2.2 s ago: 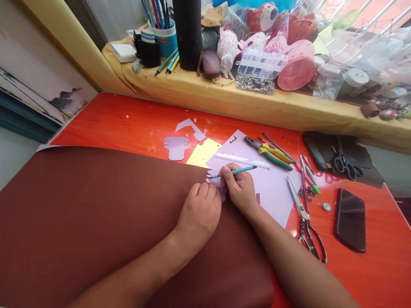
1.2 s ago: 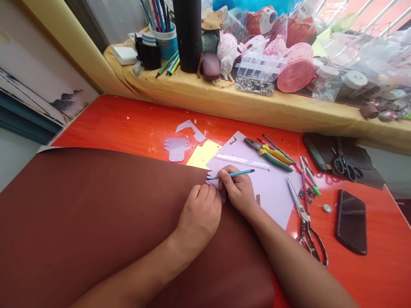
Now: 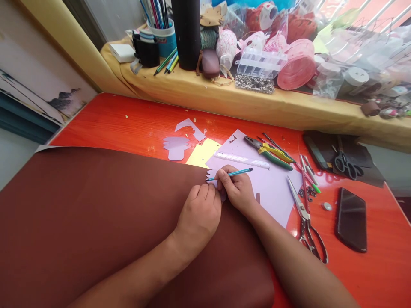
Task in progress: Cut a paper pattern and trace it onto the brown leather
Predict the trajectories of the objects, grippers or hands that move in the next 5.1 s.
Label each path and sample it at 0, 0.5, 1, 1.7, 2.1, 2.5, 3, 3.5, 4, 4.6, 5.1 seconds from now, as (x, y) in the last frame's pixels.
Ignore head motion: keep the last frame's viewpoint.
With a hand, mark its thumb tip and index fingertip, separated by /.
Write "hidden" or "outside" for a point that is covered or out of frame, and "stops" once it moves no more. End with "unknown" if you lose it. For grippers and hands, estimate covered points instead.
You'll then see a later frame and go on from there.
blue pencil: (229, 175) (236, 174) (239, 174) (245, 195) (243, 195) (249, 190) (257, 215) (261, 221) (257, 220) (240, 197) (232, 200)
left hand: (215, 197)/(216, 198) (215, 196)/(216, 198) (216, 197)/(216, 197) (218, 199)/(214, 194) (210, 190)/(213, 190) (214, 182)/(215, 186) (210, 181)/(216, 184) (209, 180)/(215, 183) (210, 181)/(217, 184) (210, 178)/(216, 185) (209, 178)/(216, 185)
right hand: (219, 169)/(216, 181) (225, 168)/(221, 178) (232, 166)/(224, 174) (235, 188)/(228, 190) (235, 189)/(227, 189) (243, 182)/(233, 183) (254, 205)/(237, 204) (258, 210)/(243, 211) (253, 209)/(239, 211) (233, 187)/(223, 192) (223, 190)/(215, 193)

